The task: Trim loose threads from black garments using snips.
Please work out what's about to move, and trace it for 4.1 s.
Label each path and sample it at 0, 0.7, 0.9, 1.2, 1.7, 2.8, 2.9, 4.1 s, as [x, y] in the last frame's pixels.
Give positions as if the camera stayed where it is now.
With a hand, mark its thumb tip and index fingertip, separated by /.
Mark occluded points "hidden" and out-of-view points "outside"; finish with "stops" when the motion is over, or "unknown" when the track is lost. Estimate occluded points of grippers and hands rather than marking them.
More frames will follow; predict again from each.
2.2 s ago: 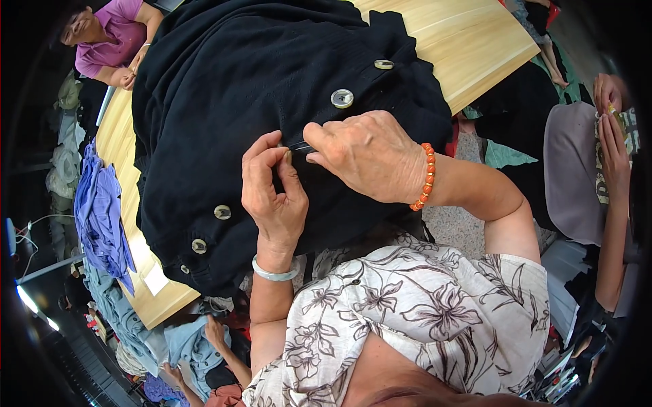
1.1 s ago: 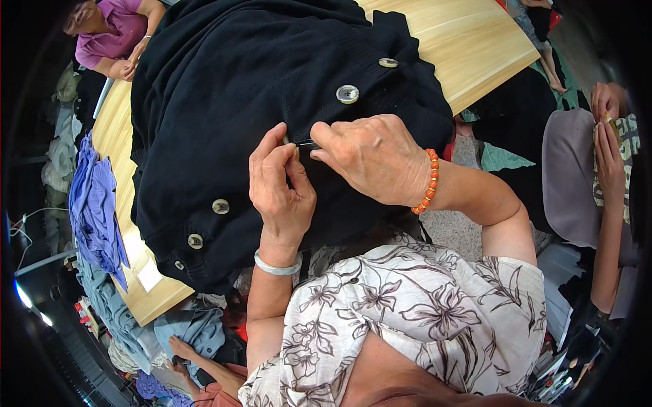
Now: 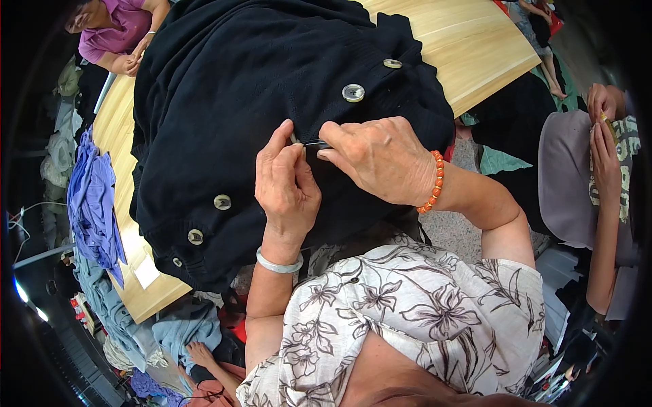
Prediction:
black thread snips: [317, 144] [291, 135] [305, 120] [365, 96] [313, 108] [322, 97] [324, 98] [290, 163]
black buttoned cardigan: [285, 114] [287, 111] [287, 105] [268, 153] [268, 153] [265, 138] stops
left hand: [298, 147]/[298, 142] [287, 138]/[285, 133] [288, 144]/[292, 139] [231, 203]/[231, 209] [268, 162]/[266, 144] [255, 166]/[251, 168] [258, 167]/[252, 169] [250, 174]/[247, 172]
right hand: [328, 155]/[340, 141] [310, 145]/[315, 135] [328, 135]/[337, 128] [346, 109]/[362, 92] [304, 117]/[301, 96] [306, 110]/[305, 91] [308, 111]/[306, 92] [296, 173]/[302, 148]

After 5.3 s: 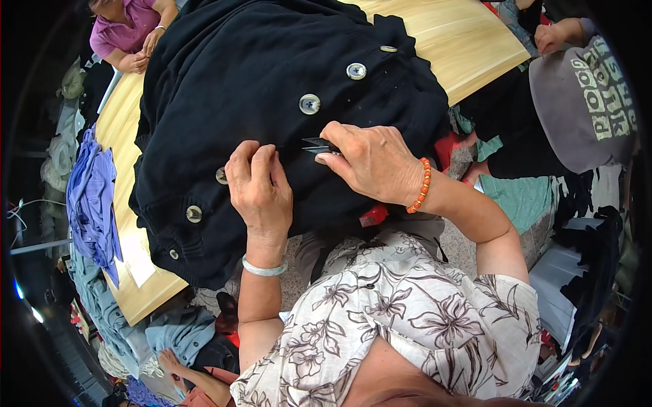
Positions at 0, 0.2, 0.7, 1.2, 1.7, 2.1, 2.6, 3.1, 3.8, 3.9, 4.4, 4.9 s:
black thread snips: [322, 146] [320, 146] [300, 156] [273, 159] [293, 147] [318, 116] [344, 78] [350, 87] [401, 58] [403, 56] [392, 49] [445, 66]
black buttoned cardigan: [277, 122] [277, 123] [273, 128] [275, 130] [269, 136] [269, 136] [259, 134] [249, 152] [281, 124] [279, 123] [271, 112] [260, 111]
left hand: [273, 155]/[270, 149] [271, 153]/[270, 146] [262, 163]/[258, 160] [263, 166]/[259, 163] [275, 191]/[268, 192] [216, 206]/[201, 199] [206, 222]/[192, 213] [216, 233]/[185, 222] [212, 237]/[198, 232] [211, 238]/[196, 238] [205, 229]/[190, 233] [195, 227]/[183, 224]
right hand: [325, 159]/[334, 141] [324, 160]/[334, 142] [305, 166]/[314, 149] [290, 167]/[299, 154] [301, 156]/[311, 142] [320, 120]/[305, 95] [342, 86]/[322, 68] [353, 93]/[328, 76] [393, 60]/[391, 46] [395, 58]/[396, 46] [377, 50]/[383, 56] [440, 62]/[434, 66]

